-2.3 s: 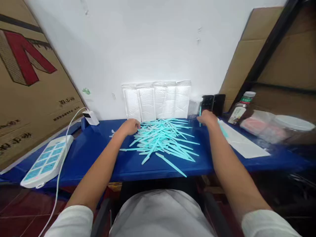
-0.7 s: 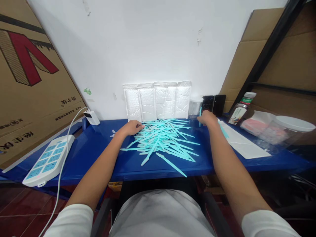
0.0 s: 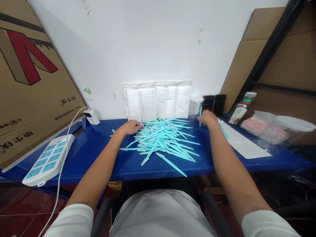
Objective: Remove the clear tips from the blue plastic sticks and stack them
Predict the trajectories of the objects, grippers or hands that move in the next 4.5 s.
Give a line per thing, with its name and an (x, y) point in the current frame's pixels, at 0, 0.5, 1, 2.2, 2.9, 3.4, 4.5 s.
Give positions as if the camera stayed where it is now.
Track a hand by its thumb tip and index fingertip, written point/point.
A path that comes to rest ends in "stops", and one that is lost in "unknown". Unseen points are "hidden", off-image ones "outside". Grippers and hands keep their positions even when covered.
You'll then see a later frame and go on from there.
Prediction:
light blue plastic stick: (200, 115) (200, 116) (200, 115) (157, 111) (165, 111) (173, 108) (170, 111)
left hand: (145, 126)/(140, 132) (147, 124)/(144, 131) (150, 131)/(147, 126) (147, 153)/(149, 131) (145, 146)/(151, 136) (147, 150)/(152, 136) (148, 151)/(151, 134)
right hand: (198, 120)/(201, 119) (198, 120)/(201, 119) (198, 120)/(201, 119) (152, 115)/(156, 116) (161, 117)/(162, 117) (168, 112)/(170, 115) (166, 114)/(170, 120)

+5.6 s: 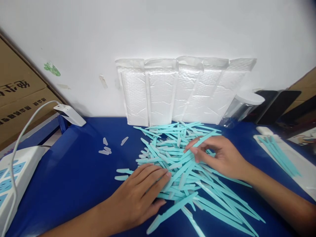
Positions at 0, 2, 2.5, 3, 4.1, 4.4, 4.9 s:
light blue plastic stick: (200, 142) hidden (212, 153) (216, 151) (218, 152) (225, 151) (218, 163)
left hand: (162, 201)/(173, 177) (166, 205)/(176, 180) (164, 200)/(168, 190) (163, 201)/(174, 182) (158, 197)/(167, 168) (157, 197)/(166, 172) (158, 197)/(162, 176)

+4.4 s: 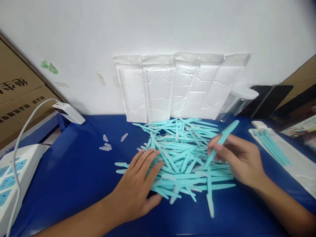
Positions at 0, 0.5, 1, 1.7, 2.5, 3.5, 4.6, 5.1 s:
light blue plastic stick: (221, 142) (213, 153) (214, 145) (217, 141) (237, 156) (225, 183) (237, 176) (242, 175)
pile of light blue plastic sticks: (180, 157) (178, 157) (180, 158) (185, 160) (188, 162) (187, 161) (188, 164) (187, 164)
left hand: (157, 188)/(165, 165) (158, 188)/(161, 169) (159, 187)/(162, 159) (158, 191)/(171, 165) (163, 197)/(189, 192) (188, 188)/(169, 145) (157, 217)/(150, 152) (150, 202)/(142, 151)
right hand: (212, 144)/(210, 150) (203, 158)/(201, 167) (207, 146)/(206, 153) (214, 155)/(208, 158) (224, 171)/(222, 162) (211, 201)/(207, 170) (223, 199)/(223, 169) (228, 192)/(230, 171)

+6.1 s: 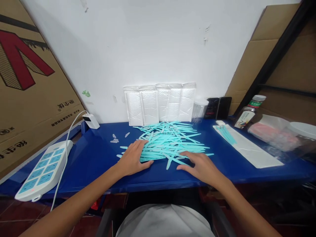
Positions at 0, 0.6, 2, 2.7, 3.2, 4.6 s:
right hand: (179, 166)/(178, 156) (192, 144)/(192, 144) (163, 136)/(161, 132) (183, 131)/(183, 132) (190, 140)/(191, 137) (182, 132)/(184, 133)

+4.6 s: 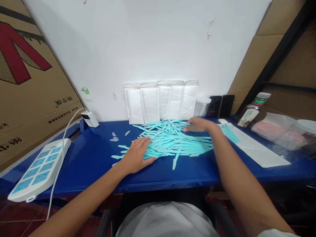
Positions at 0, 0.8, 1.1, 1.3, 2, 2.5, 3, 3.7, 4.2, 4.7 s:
pile of light blue plastic sticks: (169, 140) (169, 140) (165, 142) (164, 142) (162, 144) stops
left hand: (156, 158)/(154, 143) (159, 159)/(155, 137) (160, 137)/(156, 132) (158, 136)/(157, 132) (148, 134)/(145, 136) (148, 134)/(146, 133) (145, 133)/(139, 137) (122, 142)/(114, 137) (127, 140)/(119, 140) (133, 139)/(126, 139)
right hand: (184, 131)/(186, 132) (180, 128)/(182, 128) (166, 133)/(169, 130) (173, 127)/(172, 126) (165, 135)/(169, 134) (165, 135)/(167, 132) (162, 139)/(165, 136) (165, 130)/(169, 132) (166, 129)/(171, 132) (165, 127)/(167, 129)

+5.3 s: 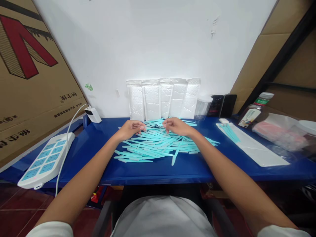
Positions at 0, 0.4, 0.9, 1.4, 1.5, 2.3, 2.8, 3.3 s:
small clear plastic tip: (144, 127) (146, 127) (147, 129) (150, 129) hidden hidden hidden hidden
left hand: (145, 127)/(145, 127) (147, 128)/(146, 128) (149, 130)/(148, 130) (152, 130)/(150, 131) (151, 127)/(150, 130) (133, 126)/(125, 126) (133, 127)/(129, 129) (122, 119)/(121, 123)
right hand: (162, 127)/(164, 129) (161, 129)/(162, 130) (162, 129)/(161, 131) (157, 130)/(156, 131) (158, 129)/(157, 130) (185, 116)/(184, 117) (189, 114)/(188, 115) (191, 114)/(191, 115)

